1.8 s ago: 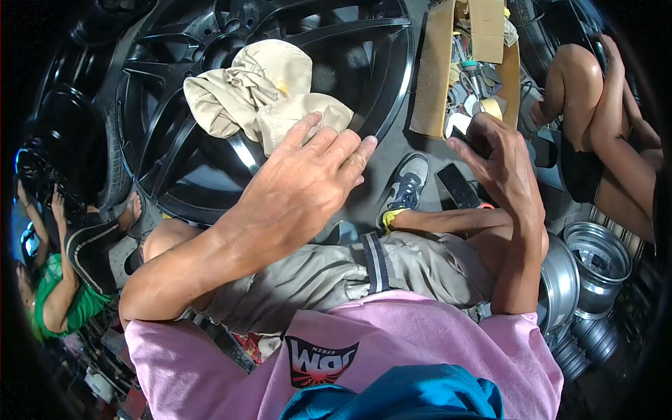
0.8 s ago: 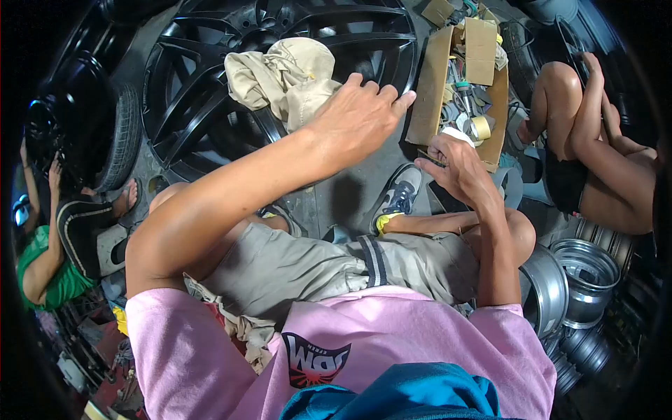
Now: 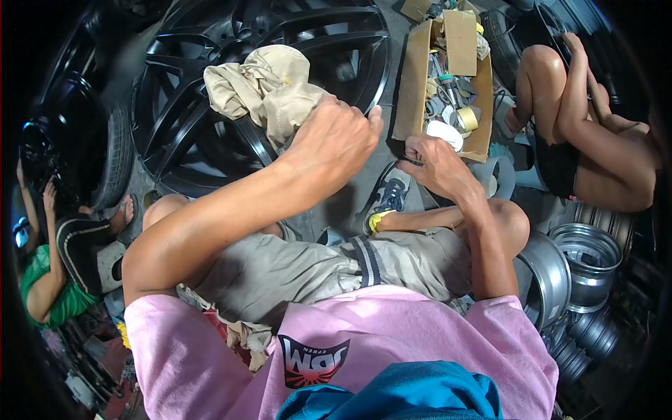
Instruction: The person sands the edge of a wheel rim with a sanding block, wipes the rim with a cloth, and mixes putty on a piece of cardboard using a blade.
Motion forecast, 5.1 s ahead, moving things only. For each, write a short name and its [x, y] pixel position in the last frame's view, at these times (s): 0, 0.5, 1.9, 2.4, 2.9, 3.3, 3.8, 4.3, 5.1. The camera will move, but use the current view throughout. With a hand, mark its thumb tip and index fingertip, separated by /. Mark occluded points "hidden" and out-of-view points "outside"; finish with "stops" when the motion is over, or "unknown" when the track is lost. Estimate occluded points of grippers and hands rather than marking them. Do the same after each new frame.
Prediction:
small dark sanding block: [414, 161] [412, 162] [426, 170] [426, 171] [410, 165] [391, 159] [407, 158] hidden hidden
left hand: [350, 137]/[377, 107] [355, 152]/[367, 127] [394, 78]/[362, 92] [373, 117]/[339, 106] [327, 73]/[323, 34] [332, 57]/[319, 35] [326, 58]/[314, 41] stops
right hand: [403, 167]/[416, 157] [404, 170]/[415, 159] [420, 176]/[432, 166] [420, 177]/[432, 168] [403, 173]/[416, 163] [385, 167]/[392, 153] [400, 169]/[415, 159] [378, 102]/[386, 107] [372, 102]/[381, 116]

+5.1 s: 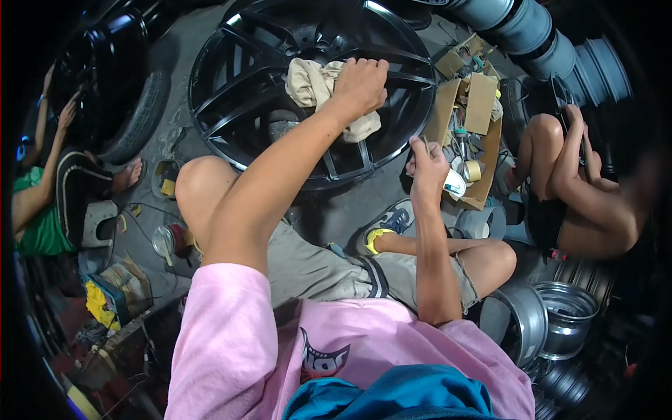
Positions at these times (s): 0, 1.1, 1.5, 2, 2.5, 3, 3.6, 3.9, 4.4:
small dark sanding block: hidden [409, 163] [414, 162] [415, 157] [416, 153] [416, 149] [412, 146] [371, 187] [362, 174]
left hand: [383, 89]/[378, 72] [383, 89]/[379, 71] [383, 89]/[379, 73] [383, 88]/[378, 71] [384, 88]/[379, 73] [384, 89]/[380, 70] [384, 89]/[380, 70] [390, 93]/[379, 74] [407, 154]/[389, 140]
right hand: [415, 132]/[419, 146] [415, 136]/[419, 148] [423, 128]/[424, 142] [413, 135]/[416, 148] [414, 132]/[419, 146] [429, 123]/[425, 133] [433, 118]/[421, 125] [375, 162]/[366, 170] [357, 170]/[356, 176]

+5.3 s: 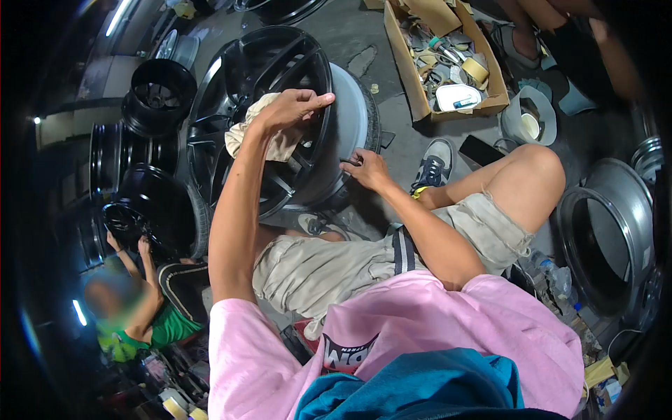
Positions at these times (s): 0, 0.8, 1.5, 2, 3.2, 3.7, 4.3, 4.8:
small dark sanding block: [352, 162] [352, 180] stops
left hand: [336, 96]/[315, 115] [330, 128]/[312, 123] [329, 124]/[317, 102] [327, 130]/[324, 110] [329, 106]/[324, 113] [330, 98]/[324, 105] [330, 97]/[324, 105] [329, 114]/[322, 120]
right hand: [340, 165]/[356, 164] [342, 190]/[353, 183] [343, 198]/[352, 189] [349, 195]/[358, 188] stops

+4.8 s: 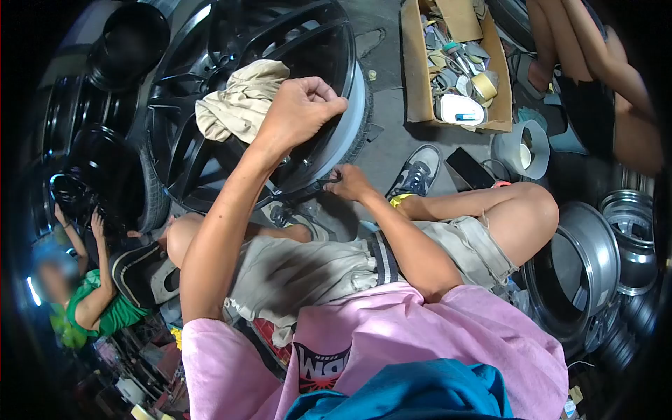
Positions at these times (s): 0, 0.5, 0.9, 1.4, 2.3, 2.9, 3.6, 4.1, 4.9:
small dark sanding block: [334, 176] [359, 137] [349, 158] [351, 158] [357, 159] [384, 91] [347, 96] [348, 80] hidden
left hand: [344, 105]/[333, 109] [344, 112]/[325, 77] [343, 117]/[325, 88] [354, 123]/[329, 84] [333, 153]/[329, 121] [325, 164]/[319, 128] [333, 166]/[324, 128] stops
right hand: [325, 188]/[334, 181] [341, 149]/[351, 145] [330, 155]/[333, 145] [309, 189]/[312, 167] [343, 164]/[345, 153] [377, 91]/[357, 76] [370, 114]/[342, 98] [372, 95]/[351, 82] [368, 123]/[338, 110]

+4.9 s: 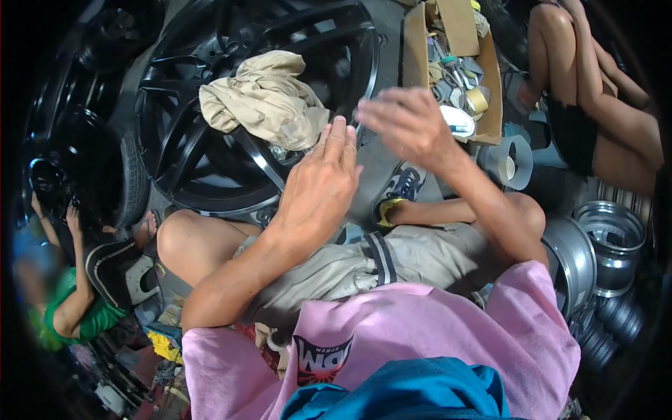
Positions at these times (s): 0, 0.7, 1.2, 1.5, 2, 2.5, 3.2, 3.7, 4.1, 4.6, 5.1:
beige cloth: [265, 101] [265, 101] [265, 101] [268, 98] [286, 78] [310, 67] [198, 22] [227, 74] [233, 82] stops
small dark sanding block: hidden hidden hidden hidden hidden hidden hidden [477, 103] [426, 96] [382, 112] [369, 136]
left hand: [355, 168]/[347, 129] [358, 168]/[350, 129] [316, 100]/[308, 62] [307, 99]/[295, 90] [313, 12]/[292, 30] [400, 64]/[374, 54] outside/[132, 2] [243, 105]/[225, 109] [269, 196]/[255, 186] [272, 208]/[254, 187] [280, 207]/[256, 201]
right hand: [385, 128]/[362, 113] [393, 106]/[381, 89] [375, 145]/[361, 130] [379, 140]/[364, 126] [377, 139]/[372, 122] [382, 174]/[379, 169] [392, 172]/[392, 168] [472, 107]/[464, 91] [418, 99]/[410, 88] [395, 130]/[383, 115] [379, 170]/[365, 150]

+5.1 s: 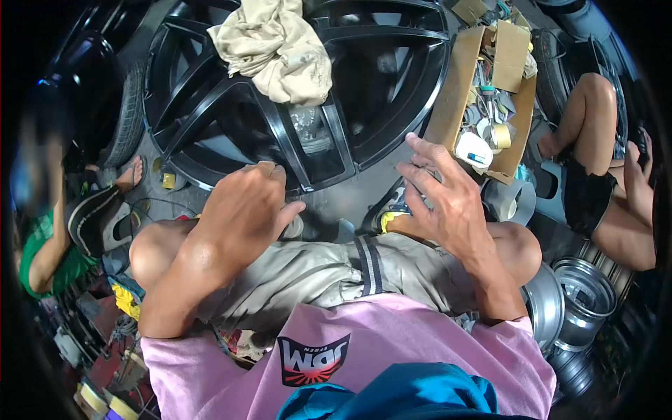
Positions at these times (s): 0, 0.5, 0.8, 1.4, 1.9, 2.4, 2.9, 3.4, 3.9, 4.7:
small dark sanding block: [416, 159] [395, 183] [381, 199] [384, 191] [383, 193] [380, 193] [389, 193] [422, 192] [427, 187] [439, 184]
left hand: [297, 205]/[272, 191] [297, 199]/[266, 173] [311, 194]/[272, 187] [306, 183]/[276, 174] [304, 181]/[279, 167] [294, 173]/[274, 168] [299, 218]/[279, 168] [346, 167]/[334, 158] [396, 152]/[382, 147] [432, 118]/[389, 115]
right hand: [411, 194]/[406, 170] [392, 220]/[377, 200] [384, 206]/[373, 194] [381, 196]/[374, 183] [377, 199]/[372, 185] [378, 196]/[372, 184] [386, 200]/[387, 188] [421, 195]/[425, 185] [430, 196]/[436, 187] [442, 190]/[443, 183]

